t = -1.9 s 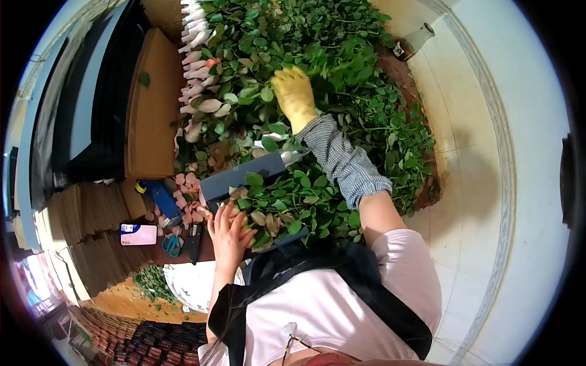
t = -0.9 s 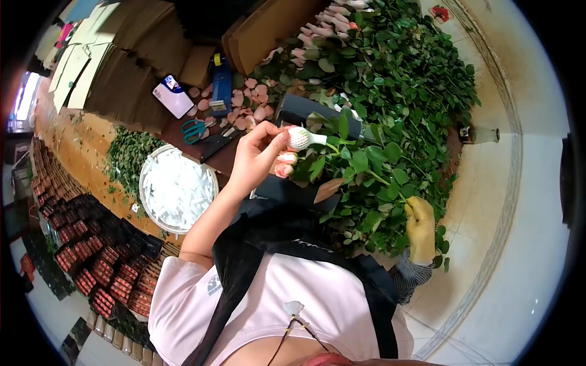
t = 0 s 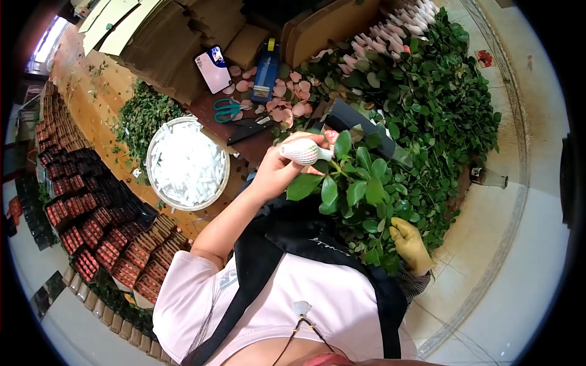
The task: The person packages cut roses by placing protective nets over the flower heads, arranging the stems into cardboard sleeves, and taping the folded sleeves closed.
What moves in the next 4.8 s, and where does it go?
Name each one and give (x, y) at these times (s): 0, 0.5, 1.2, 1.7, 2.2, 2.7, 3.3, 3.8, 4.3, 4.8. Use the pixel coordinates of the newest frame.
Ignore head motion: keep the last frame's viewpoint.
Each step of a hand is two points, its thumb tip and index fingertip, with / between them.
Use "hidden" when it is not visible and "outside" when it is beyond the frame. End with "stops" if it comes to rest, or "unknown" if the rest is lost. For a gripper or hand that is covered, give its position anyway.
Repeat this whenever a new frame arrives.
pink rose with leafy stem: (348, 178) (336, 177) (341, 184) (362, 178) (369, 186) (387, 186) (393, 199) (401, 204) (390, 208) (385, 208)
left hand: (310, 158)/(320, 141) (296, 160)/(300, 151) (163, 163)/(160, 165) (343, 175)/(340, 140) (351, 179)/(364, 149) (376, 192)/(372, 171) (393, 213)/(390, 190) (385, 218)/(408, 183) (378, 210)/(387, 184) (377, 206)/(387, 193)
right hand: (390, 230)/(388, 222) (382, 231)/(378, 224) (395, 236)/(393, 229) (394, 235)/(390, 229) (396, 237)/(395, 230) (439, 214)/(452, 199) (382, 204)/(394, 183) (388, 210)/(390, 189) (382, 216)/(382, 196) (375, 211)/(382, 197)

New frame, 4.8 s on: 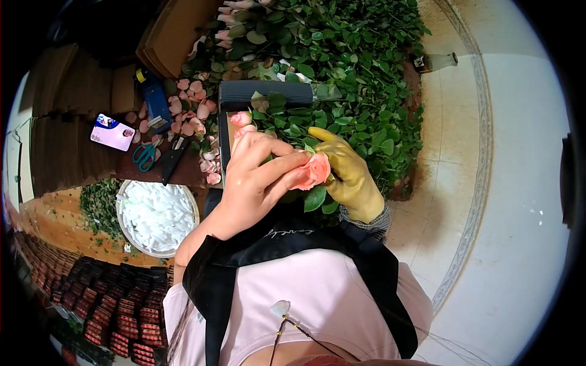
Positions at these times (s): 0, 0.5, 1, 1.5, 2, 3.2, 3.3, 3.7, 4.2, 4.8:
pink rose with leafy stem: (314, 170) (304, 173) (307, 167) (308, 166) (306, 164) (301, 160) (300, 159) (298, 157) (298, 152) (292, 161)
left hand: (302, 175)/(302, 157) (292, 162)/(294, 152) (219, 118)/(206, 101) (283, 172)/(292, 158) (231, 134)/(222, 130) (275, 171)/(283, 161) (280, 173)/(285, 161) (266, 162)/(271, 157) (278, 165)/(279, 154) (299, 180)/(292, 135)
right hand: (309, 177)/(307, 159) (309, 180)/(299, 166) (307, 176)/(301, 158) (311, 175)/(302, 156) (309, 176)/(300, 153) (308, 167)/(304, 153) (307, 167)/(304, 153) (310, 162)/(300, 148) (313, 156)/(304, 130) (298, 169)/(293, 140)

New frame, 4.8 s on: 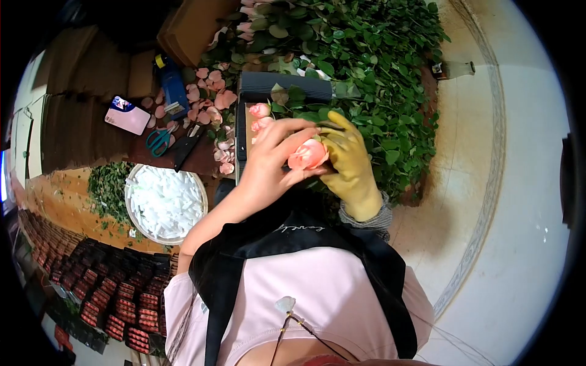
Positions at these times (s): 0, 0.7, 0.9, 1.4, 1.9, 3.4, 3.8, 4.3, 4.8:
pink rose with leafy stem: (309, 155) (314, 139) (304, 131) (340, 145) (292, 115) (291, 110) (285, 109) stops
left hand: (316, 174)/(312, 128) (298, 173)/(291, 131) (287, 150)/(279, 123) (259, 127)/(254, 96) (271, 136)/(268, 115) (244, 135)/(242, 122) (241, 134)/(242, 129) (243, 135)/(245, 126) (262, 155)/(259, 139)
right hand: (315, 163)/(312, 134) (359, 130)/(357, 113) (353, 137)/(363, 108) (398, 124)/(399, 110) (357, 123)/(360, 102) (345, 133)/(347, 107) (282, 143)/(287, 143) (277, 150)/(277, 139) (276, 146)/(277, 145)

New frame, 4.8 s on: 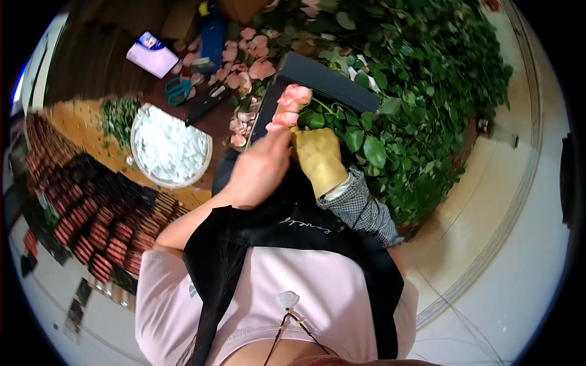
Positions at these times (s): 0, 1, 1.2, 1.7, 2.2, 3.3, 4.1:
small brown cardboard divider: hidden hidden hidden hidden hidden (248, 90) (290, 119)
left hand: (278, 149)/(281, 132) (279, 121)/(276, 109) (293, 114)/(285, 93) (290, 113)/(284, 96) (196, 60)/(200, 58) (240, 94)/(236, 75) (283, 153)/(305, 108)
right hand: (296, 141)/(298, 140) (299, 122)/(308, 108) (303, 123)/(310, 108) (303, 113)/(305, 91) (292, 131)/(300, 114) (293, 131)/(300, 114) (296, 117)/(306, 105)

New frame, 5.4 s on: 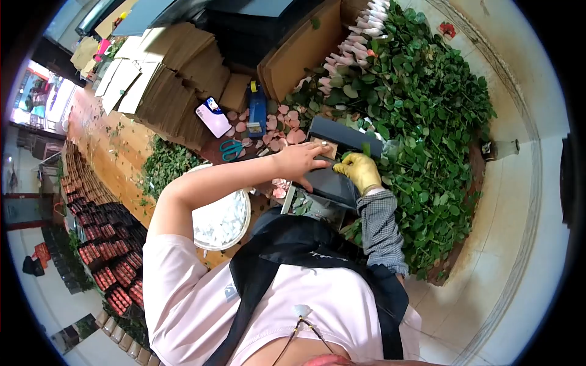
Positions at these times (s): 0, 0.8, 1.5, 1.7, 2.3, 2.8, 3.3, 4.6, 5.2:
dark gray corrugated sleeve: (333, 178) (329, 172) (328, 171) (328, 168) (327, 168) (328, 166) (325, 168) (326, 162) (325, 158)
black stapler: (253, 163) (253, 163) (253, 163) (255, 162) (267, 182) (292, 181) (266, 196) (292, 152) (283, 161)
left hand: (315, 185)/(330, 161) (314, 184)/(324, 143) (278, 180)/(271, 162) (251, 173)/(243, 153) (266, 191)/(272, 175) (277, 186)/(278, 174) (249, 197)/(258, 176) (288, 146)/(293, 154) (286, 178)/(274, 152)
right hand: (339, 165)/(344, 162) (342, 174)/(343, 161) (326, 180)/(321, 159) (326, 179)/(322, 158) (327, 175)/(320, 157) (327, 174)/(321, 158) (326, 174)/(320, 157) (326, 170)/(320, 157) (317, 181)/(318, 164)

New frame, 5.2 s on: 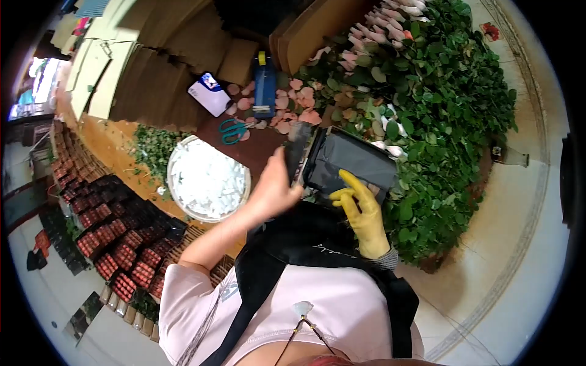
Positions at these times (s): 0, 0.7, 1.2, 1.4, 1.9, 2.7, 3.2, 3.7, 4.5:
dark gray corrugated sleeve: (351, 168) (365, 181) (365, 181) (364, 181) (369, 185) (351, 175) stops
black stapler: (297, 154) (388, 212) (385, 203) (386, 207) (389, 208) (273, 170) (259, 158) (270, 153) (271, 152)
left hand: (302, 181)/(288, 148) (347, 190)/(358, 177) (348, 189)/(357, 177) (348, 189)/(357, 177) (346, 185)/(356, 176) (274, 181)/(260, 162) (248, 165)/(241, 150) (248, 159)/(248, 151) (244, 137)/(244, 132)
right hand: (340, 196)/(342, 174) (380, 226)/(389, 223) (376, 218)/(379, 218) (375, 226)/(374, 214) (381, 222)/(377, 219) (304, 180)/(296, 154) (258, 117)/(258, 123) (349, 141)/(341, 163) (262, 76)/(263, 82)

